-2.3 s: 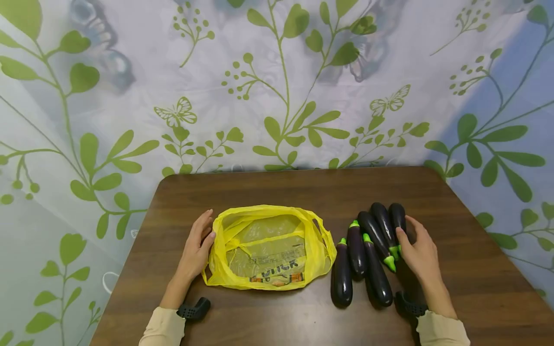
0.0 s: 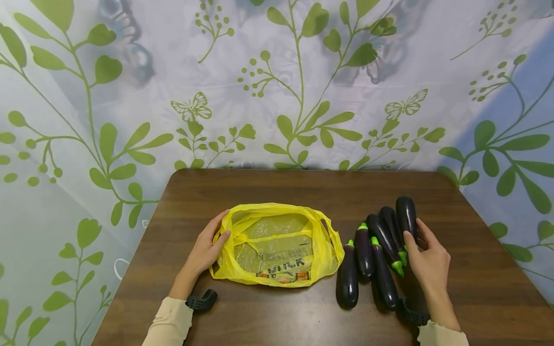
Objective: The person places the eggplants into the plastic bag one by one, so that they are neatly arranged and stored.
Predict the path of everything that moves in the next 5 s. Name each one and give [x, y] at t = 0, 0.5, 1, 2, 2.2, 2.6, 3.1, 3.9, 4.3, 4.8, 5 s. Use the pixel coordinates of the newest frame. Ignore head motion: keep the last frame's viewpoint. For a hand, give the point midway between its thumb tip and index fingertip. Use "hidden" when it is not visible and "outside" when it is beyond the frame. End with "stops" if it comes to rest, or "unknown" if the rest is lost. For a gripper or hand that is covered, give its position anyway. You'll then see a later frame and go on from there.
dark purple eggplant with green stem: [409, 220] [400, 216] [390, 211] [353, 215] [346, 216] [331, 219] [322, 220] [300, 224] [290, 226] [277, 230] [272, 232]
right hand: [418, 226] [410, 223] [401, 220] [365, 225] [359, 226] [344, 230] [333, 231] [311, 234] [300, 237] [286, 240] [281, 241]

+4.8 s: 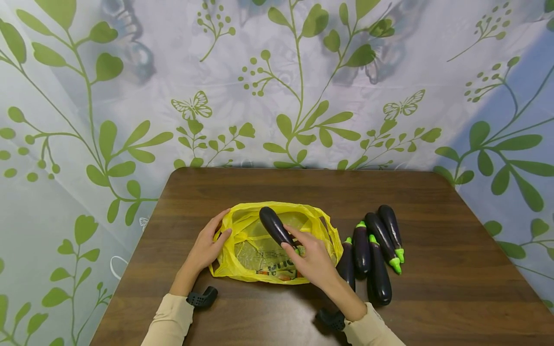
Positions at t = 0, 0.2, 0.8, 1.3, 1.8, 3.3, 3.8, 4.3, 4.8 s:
dark purple eggplant with green stem: [277, 228] [272, 230] [260, 237] [258, 236] [257, 237] [250, 238] [250, 238] [250, 241] [245, 244]
right hand: [286, 237] [280, 238] [269, 243] [267, 242] [264, 243] [258, 245] [262, 244] [262, 246] [257, 254]

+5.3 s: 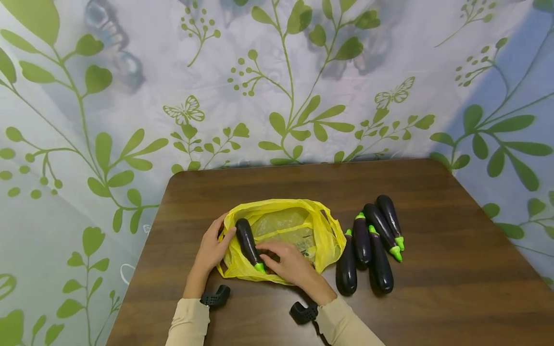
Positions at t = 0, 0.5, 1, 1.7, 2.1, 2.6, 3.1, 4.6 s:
right hand: [261, 254] [266, 251] [282, 238] [310, 226] [331, 218] [347, 213] [363, 209] [394, 211]

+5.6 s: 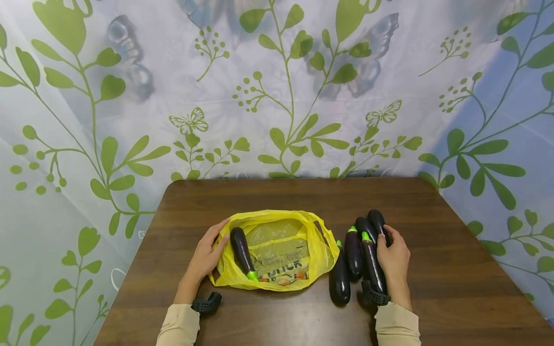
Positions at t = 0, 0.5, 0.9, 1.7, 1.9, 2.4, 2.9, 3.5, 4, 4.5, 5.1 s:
dark purple eggplant with green stem: [381, 230] [382, 230] [380, 230] [381, 227] [381, 225] [377, 221] [371, 216] [363, 214] [356, 213] [347, 213] [339, 214]
right hand: [390, 231] [392, 232] [392, 233] [392, 230] [392, 228] [388, 224] [382, 221] [376, 219] [368, 219] [361, 220] [352, 221]

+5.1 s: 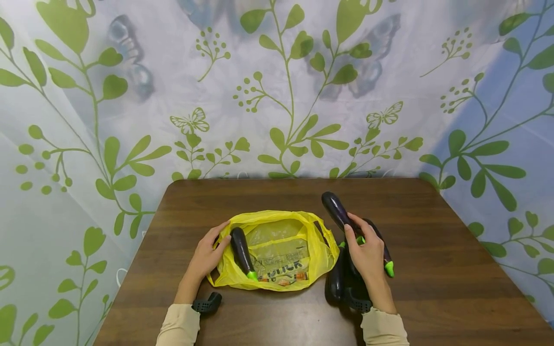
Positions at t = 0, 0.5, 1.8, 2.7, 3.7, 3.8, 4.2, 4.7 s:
dark purple eggplant with green stem: [339, 214] [330, 216] [309, 222] [290, 227] [273, 237] [272, 237] [268, 241] [264, 246]
right hand: [352, 221] [343, 223] [320, 231] [302, 233] [283, 241] [282, 242] [276, 245] [271, 249]

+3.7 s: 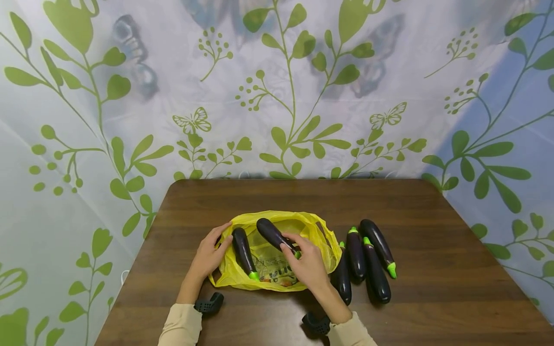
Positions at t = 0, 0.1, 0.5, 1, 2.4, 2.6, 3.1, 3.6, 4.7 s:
dark purple eggplant with green stem: [275, 236] [274, 237] [270, 241] [266, 246] [256, 252] stops
right hand: [285, 242] [284, 242] [278, 245] [273, 249] [265, 263] [265, 264] [266, 263] [269, 259] [286, 249]

